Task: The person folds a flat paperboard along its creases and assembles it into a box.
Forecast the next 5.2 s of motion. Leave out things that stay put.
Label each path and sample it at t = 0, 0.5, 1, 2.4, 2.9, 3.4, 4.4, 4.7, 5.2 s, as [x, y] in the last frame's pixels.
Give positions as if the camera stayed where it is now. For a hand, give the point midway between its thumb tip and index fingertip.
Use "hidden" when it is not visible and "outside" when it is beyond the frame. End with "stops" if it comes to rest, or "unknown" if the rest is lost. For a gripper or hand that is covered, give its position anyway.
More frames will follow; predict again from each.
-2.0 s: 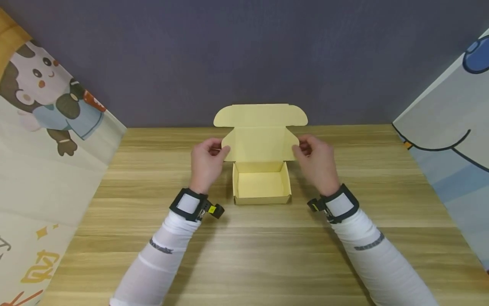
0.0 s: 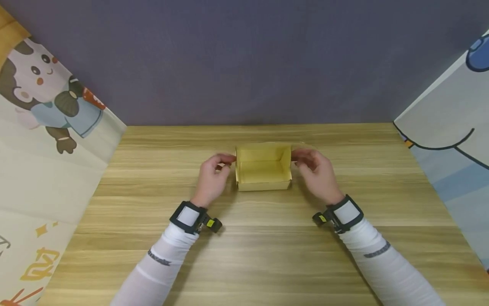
left hand: [233, 162] [222, 150] [225, 152] [236, 169] [237, 173] [238, 174] [233, 161] [230, 158] [222, 152]
right hand: [299, 158] [305, 154] [306, 150] [289, 169] [287, 172] [287, 172] [289, 164] [292, 159] [295, 154]

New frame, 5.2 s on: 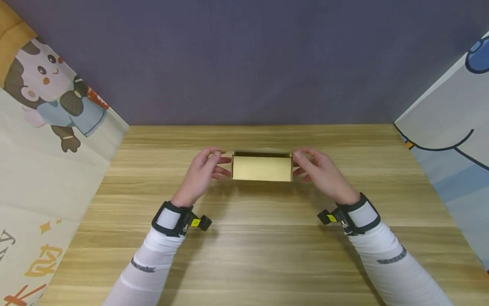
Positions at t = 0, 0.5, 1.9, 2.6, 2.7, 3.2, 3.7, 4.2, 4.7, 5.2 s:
left hand: [224, 152] [223, 152] [220, 152] [229, 157] [230, 157] [229, 157] [228, 157] [226, 156] [231, 160] [233, 163]

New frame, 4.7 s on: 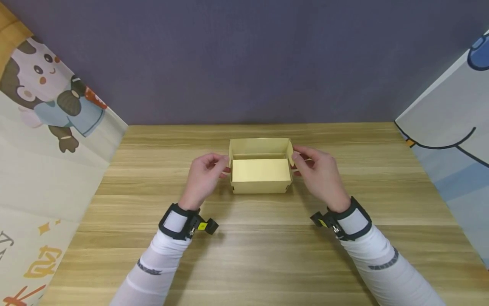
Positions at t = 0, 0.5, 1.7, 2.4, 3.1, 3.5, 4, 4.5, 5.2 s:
right hand: [295, 152] [295, 148] [297, 151] [294, 153] [294, 152] [295, 153] [295, 158] [296, 155] [295, 162]

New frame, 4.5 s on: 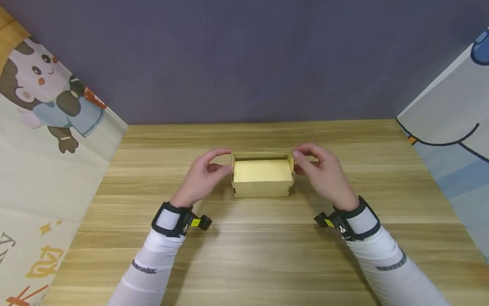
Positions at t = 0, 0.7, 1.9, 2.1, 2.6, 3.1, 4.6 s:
left hand: [233, 159] [234, 160] [236, 170] [236, 171] [237, 172] [237, 172] [235, 164]
right hand: [296, 154] [295, 161] [293, 169] [293, 169] [292, 169] [292, 169] [290, 163]

